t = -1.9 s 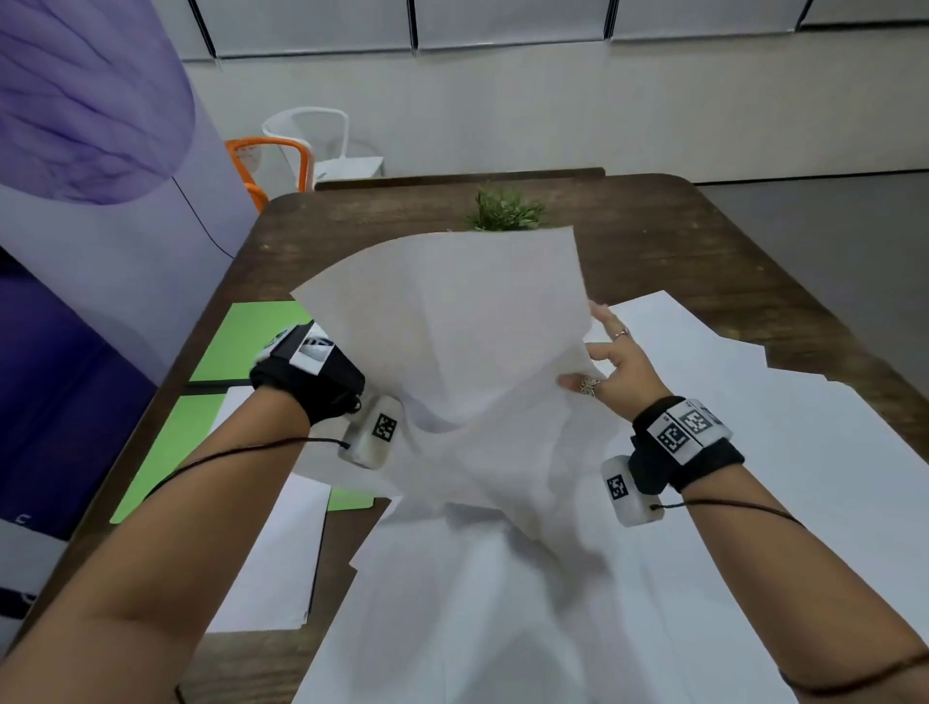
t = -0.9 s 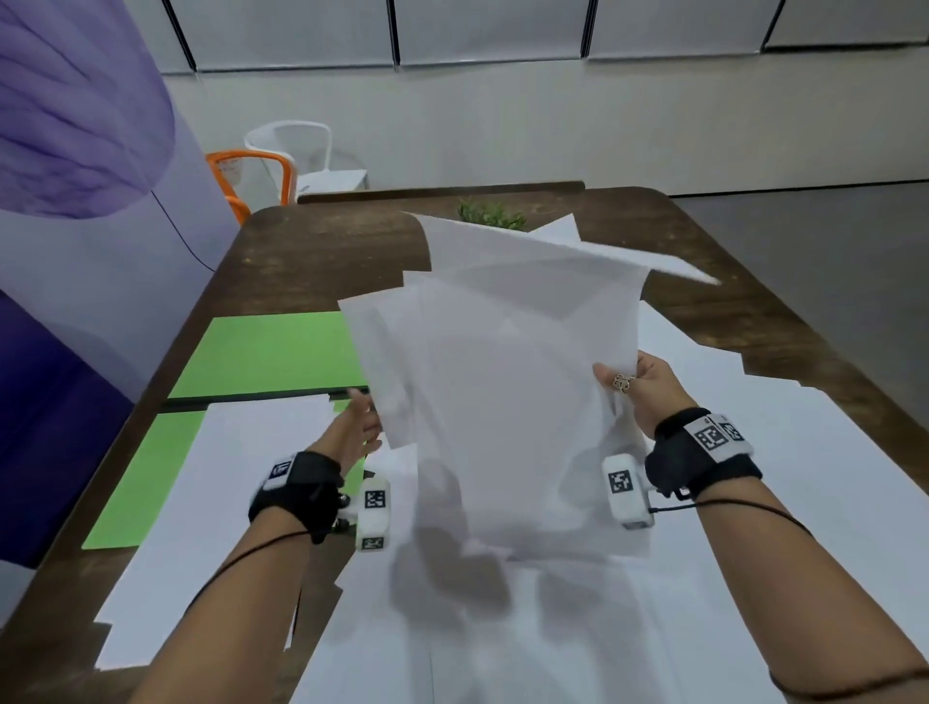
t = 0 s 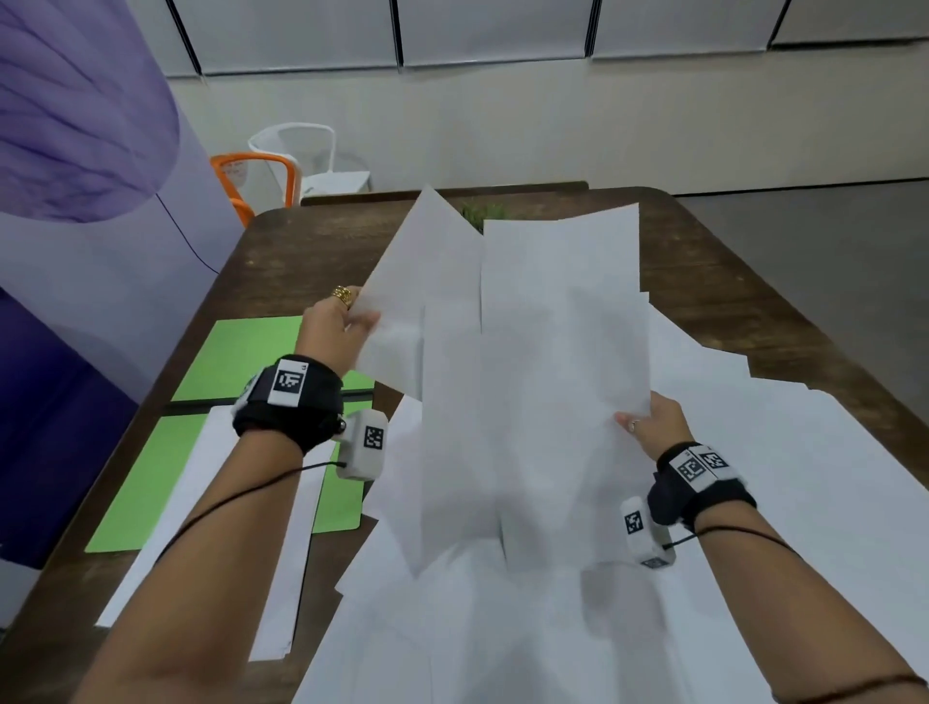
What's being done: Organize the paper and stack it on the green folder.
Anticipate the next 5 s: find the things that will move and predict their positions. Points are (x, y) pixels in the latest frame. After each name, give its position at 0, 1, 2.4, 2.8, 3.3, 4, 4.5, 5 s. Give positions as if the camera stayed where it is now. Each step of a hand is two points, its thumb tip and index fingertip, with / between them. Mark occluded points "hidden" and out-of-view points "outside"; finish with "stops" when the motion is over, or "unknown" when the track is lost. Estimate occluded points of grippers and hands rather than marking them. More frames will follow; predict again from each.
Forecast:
bunch of white paper sheets: (515, 385) (484, 357) (573, 486) (572, 487) (573, 497) (529, 476) (499, 483) (505, 507)
left hand: (371, 311)/(374, 299) (395, 311)/(407, 336) (476, 541)/(461, 473) (452, 514)/(451, 468) (434, 466)/(444, 448) (440, 346)/(456, 345) (430, 354)/(415, 331) (443, 463)/(434, 473)
right hand: (619, 415)/(621, 401) (548, 381)/(551, 378) (637, 473)/(670, 479) (638, 476)/(668, 482) (643, 489)/(683, 497) (655, 494)/(673, 483) (599, 435)/(592, 413) (544, 520)/(573, 507)

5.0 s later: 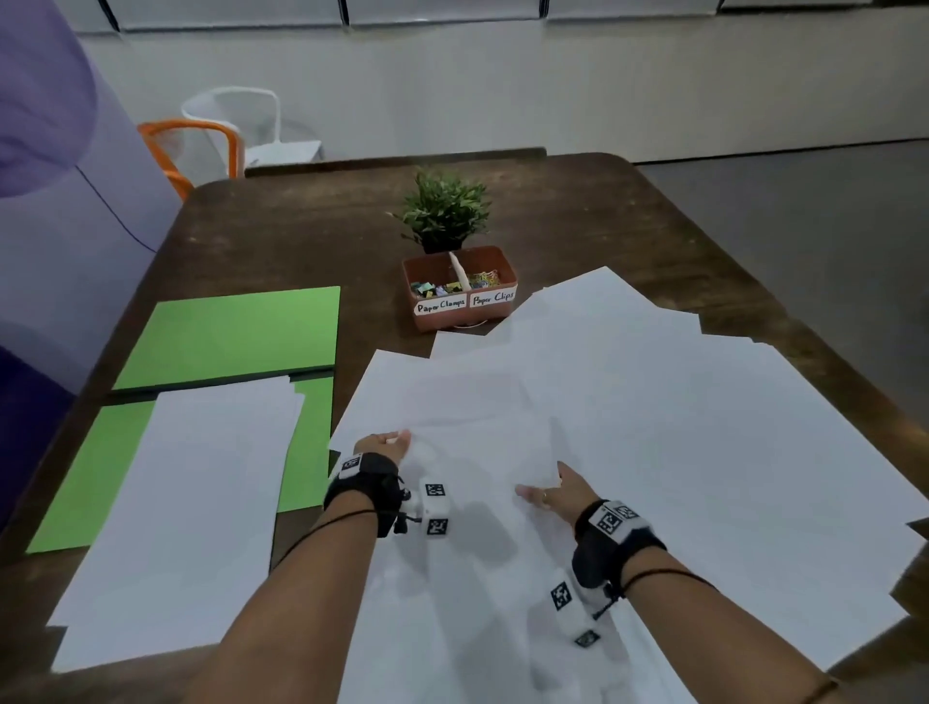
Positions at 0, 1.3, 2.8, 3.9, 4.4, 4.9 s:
bunch of white paper sheets: (472, 472) (474, 298) (471, 353) (453, 349) (444, 371) (440, 351)
left hand: (408, 433)/(401, 444) (401, 318)/(381, 330) (391, 338)/(367, 329) (380, 354)/(367, 344) (395, 364)/(379, 364) (375, 361)/(351, 348)
right hand: (509, 480)/(538, 466) (540, 341)/(544, 325) (529, 341)/(544, 312) (492, 352)/(504, 338) (487, 368)/(500, 335) (485, 371)/(494, 334)

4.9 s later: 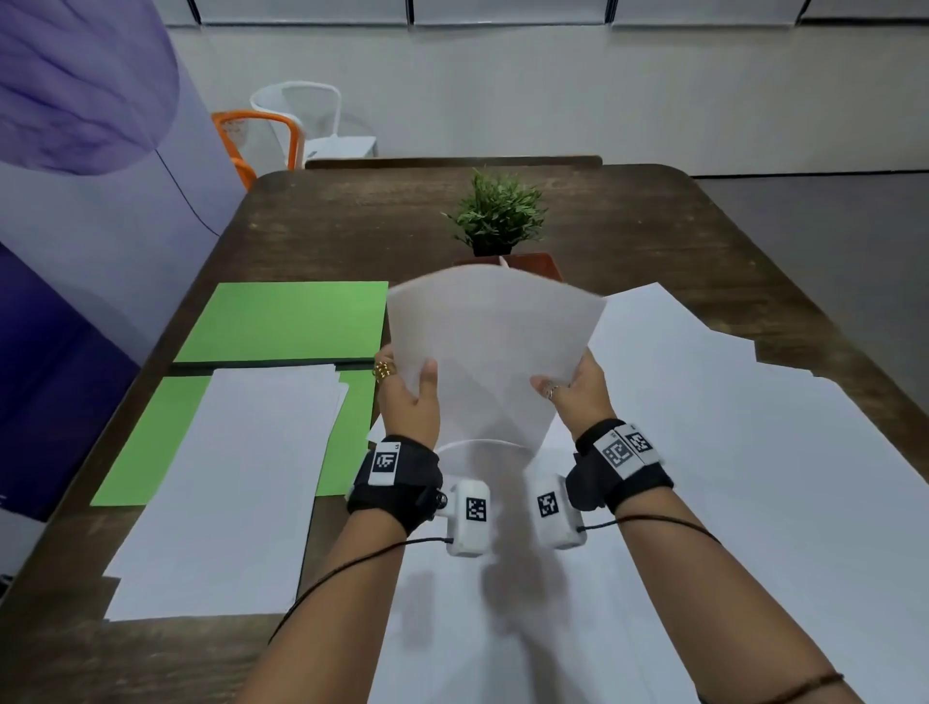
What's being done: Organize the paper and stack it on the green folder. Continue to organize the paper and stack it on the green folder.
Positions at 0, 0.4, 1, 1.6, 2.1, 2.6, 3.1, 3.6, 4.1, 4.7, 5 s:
bunch of white paper sheets: (491, 356) (409, 377) (277, 479) (266, 478) hidden hidden hidden hidden hidden hidden hidden
stack of white paper: (235, 482) (235, 482) hidden hidden (288, 413) (383, 306) (504, 355) (527, 381) (511, 397) (524, 362) (519, 342)
left hand: (427, 359)/(404, 344) (331, 379)/(316, 357) (234, 470)/(157, 458) (213, 435)/(176, 455) (205, 421)/(199, 406) (316, 347)/(302, 371) (428, 352)/(416, 337) (456, 347)/(439, 331) (427, 319)/(420, 307) (452, 337)/(436, 317) (440, 339)/(430, 328)
right hand: (534, 380)/(546, 344) (467, 397)/(472, 364) (323, 470)/(365, 434) (302, 454)/(328, 461) (334, 434)/(340, 418) (471, 338)/(474, 312) (573, 371)/(575, 362) (564, 382)/(590, 355) (569, 364)/(593, 336) (597, 320)/(617, 301) (572, 313)/(594, 293)

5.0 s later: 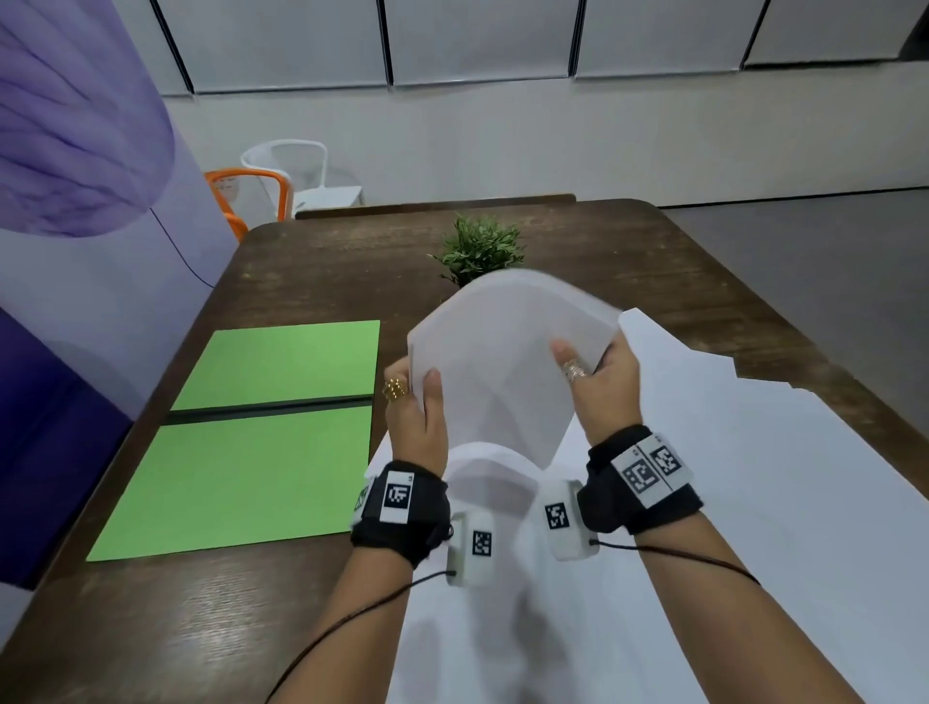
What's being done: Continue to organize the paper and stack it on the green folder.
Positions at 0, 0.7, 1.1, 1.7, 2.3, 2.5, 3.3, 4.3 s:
stack of white paper: (505, 370) (492, 397) (492, 384) (484, 384) (488, 385) (489, 379) (400, 398) (243, 531)
left hand: (431, 372)/(421, 363) (428, 394)/(406, 384) (423, 392)/(405, 380) (427, 386)/(407, 374) (435, 376)/(399, 348) (428, 372)/(409, 356) (327, 447)/(318, 428) (249, 526)/(227, 484)
right hand: (553, 341)/(571, 321) (532, 366)/(563, 347) (580, 298)/(562, 328) (562, 283)/(560, 304) (530, 376)/(540, 361) (529, 366)/(537, 352) (461, 427)/(466, 392) (366, 497)/(373, 481)

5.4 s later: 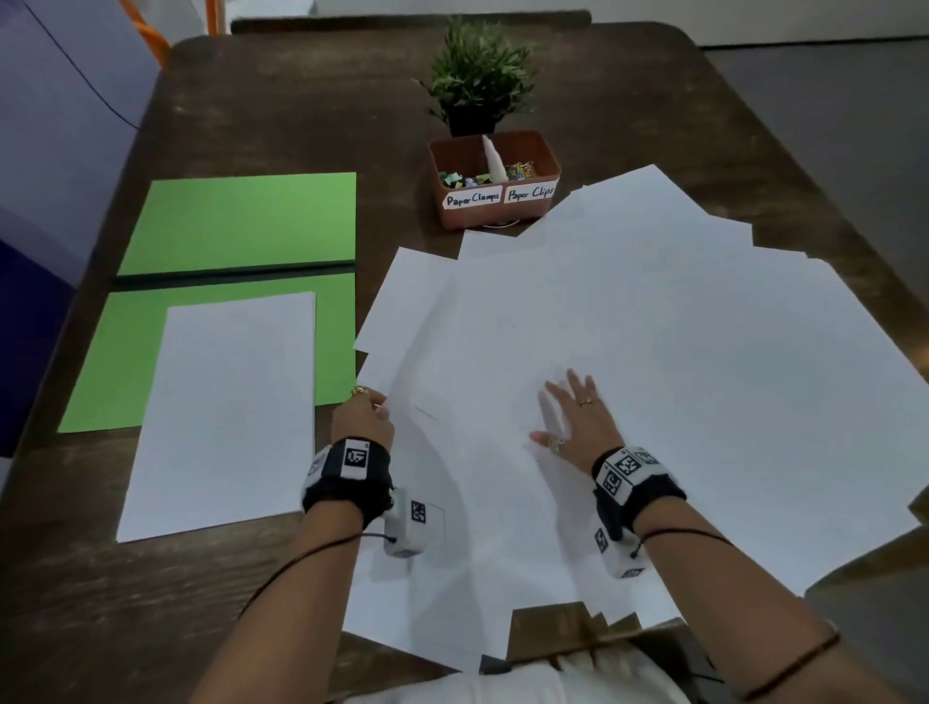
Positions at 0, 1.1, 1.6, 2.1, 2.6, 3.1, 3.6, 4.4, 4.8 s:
bunch of white paper sheets: (472, 450) (537, 420) (515, 393) (482, 438) (430, 210) (500, 116) (555, 270) (530, 321) (545, 361)
left hand: (374, 411)/(376, 405) (458, 382)/(433, 359) (462, 344)/(440, 340) (446, 378)/(424, 338) (388, 277)/(254, 169) (500, 148)/outside (493, 257)/(463, 236) (425, 237)/(420, 238) (468, 335)/(438, 339)
right hand: (532, 434)/(552, 380) (598, 414)/(628, 346) (510, 299)/(516, 211) (469, 347)/(467, 337) (540, 203)/(559, 204) (625, 137)/(629, 122) (624, 235)/(626, 225) (655, 344)/(681, 318) (635, 357)/(644, 346)

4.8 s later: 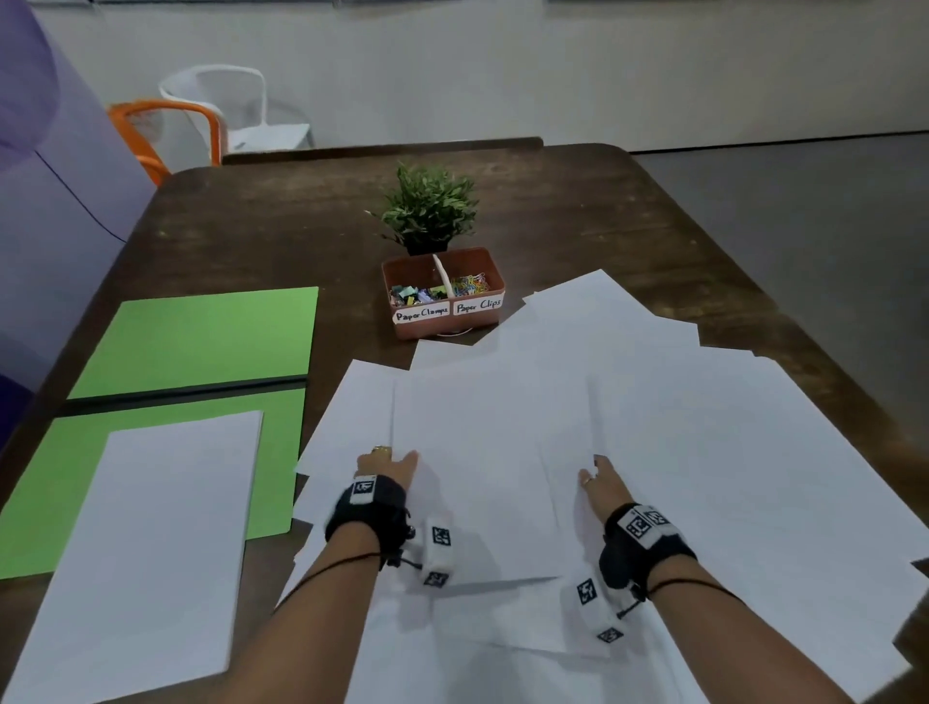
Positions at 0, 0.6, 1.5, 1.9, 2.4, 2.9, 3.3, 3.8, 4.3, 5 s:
bunch of white paper sheets: (493, 479) (490, 447) (481, 449) (497, 474) (536, 381) (506, 378) (452, 490) (450, 382) (454, 315) (469, 393)
left hand: (413, 454)/(385, 457) (445, 465)/(395, 444) (357, 404)/(340, 400) (357, 423)/(339, 404) (332, 435)/(316, 414) (351, 419)/(360, 405) (385, 420)/(326, 423) (389, 373)/(369, 376) (376, 371)/(354, 356) (386, 373)/(361, 357)
right hand: (584, 473)/(596, 458) (547, 477)/(547, 460) (555, 442)/(553, 412) (592, 463)/(594, 456) (602, 394)/(600, 374) (558, 391)/(569, 384) (516, 478)/(525, 457) (506, 393)/(516, 382) (516, 356)/(541, 319) (531, 373)/(534, 343)

